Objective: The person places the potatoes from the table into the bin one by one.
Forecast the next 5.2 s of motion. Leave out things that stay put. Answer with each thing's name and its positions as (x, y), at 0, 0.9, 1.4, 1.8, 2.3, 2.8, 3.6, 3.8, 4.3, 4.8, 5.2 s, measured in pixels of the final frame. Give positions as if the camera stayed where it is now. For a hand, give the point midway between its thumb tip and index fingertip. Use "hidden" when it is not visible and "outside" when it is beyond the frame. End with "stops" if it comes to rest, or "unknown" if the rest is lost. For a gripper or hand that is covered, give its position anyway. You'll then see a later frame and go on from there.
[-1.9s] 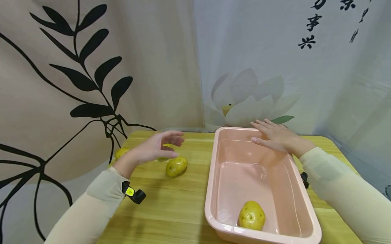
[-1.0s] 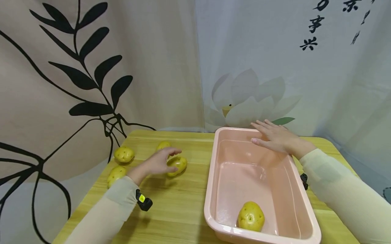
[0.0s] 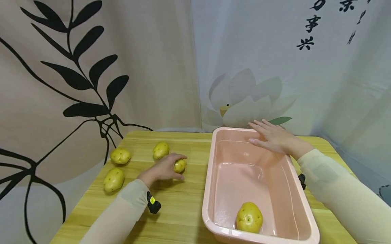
left hand: (182, 168) (182, 167) (180, 164) (180, 165) (180, 165) (179, 164) (182, 159) (182, 157) (181, 153) stops

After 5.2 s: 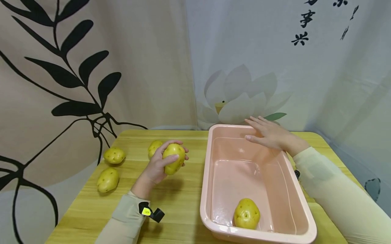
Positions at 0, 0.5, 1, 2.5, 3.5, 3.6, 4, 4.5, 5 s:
yellow potato: (174, 158) (176, 153) (183, 150) (232, 154) (244, 167) (245, 170) (247, 181) (246, 185) (228, 199)
left hand: (178, 150) (180, 145) (188, 142) (244, 150) (258, 169) (258, 173) (259, 183) (256, 189) (256, 188)

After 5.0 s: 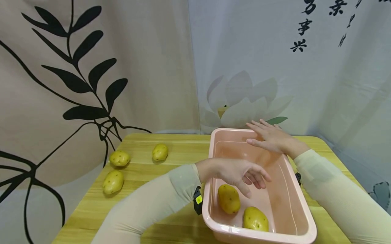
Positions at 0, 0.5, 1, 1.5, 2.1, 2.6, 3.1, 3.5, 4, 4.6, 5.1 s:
left hand: (256, 189) (257, 188) (258, 185) (259, 182) (252, 172) (232, 156) (211, 145) (194, 140) (180, 139) (169, 139) (166, 140)

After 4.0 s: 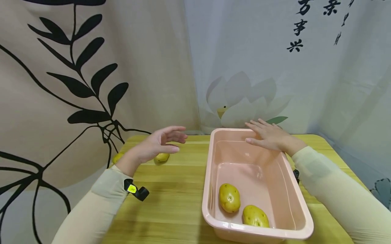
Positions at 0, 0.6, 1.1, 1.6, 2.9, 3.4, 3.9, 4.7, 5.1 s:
yellow potato: (162, 156) (162, 156) (162, 156) (162, 156) (166, 151) (164, 151) (166, 153) (172, 164) (180, 169)
left hand: (179, 139) (169, 140) (167, 141) (167, 143) (169, 150) (167, 150) (169, 152) (178, 163) (186, 168)

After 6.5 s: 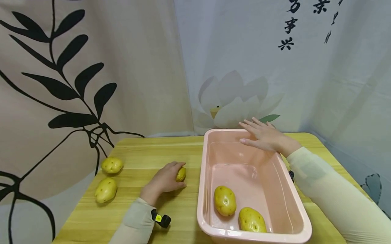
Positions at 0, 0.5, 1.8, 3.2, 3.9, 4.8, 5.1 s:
yellow potato: (179, 175) (179, 172) (178, 168) (174, 165) (177, 164) (183, 157) (190, 153)
left hand: (182, 173) (183, 171) (182, 166) (177, 155) (180, 153) (188, 146) (195, 143)

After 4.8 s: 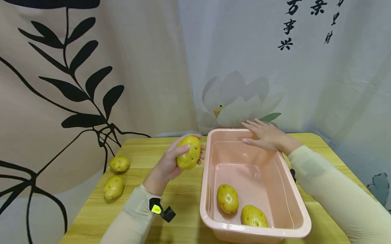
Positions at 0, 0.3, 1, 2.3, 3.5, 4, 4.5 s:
yellow potato: (188, 152) (194, 149) (215, 144) (239, 162) (238, 182) (241, 193) (255, 193)
left hand: (193, 142) (199, 139) (223, 137) (249, 163) (246, 183) (242, 187) (244, 185)

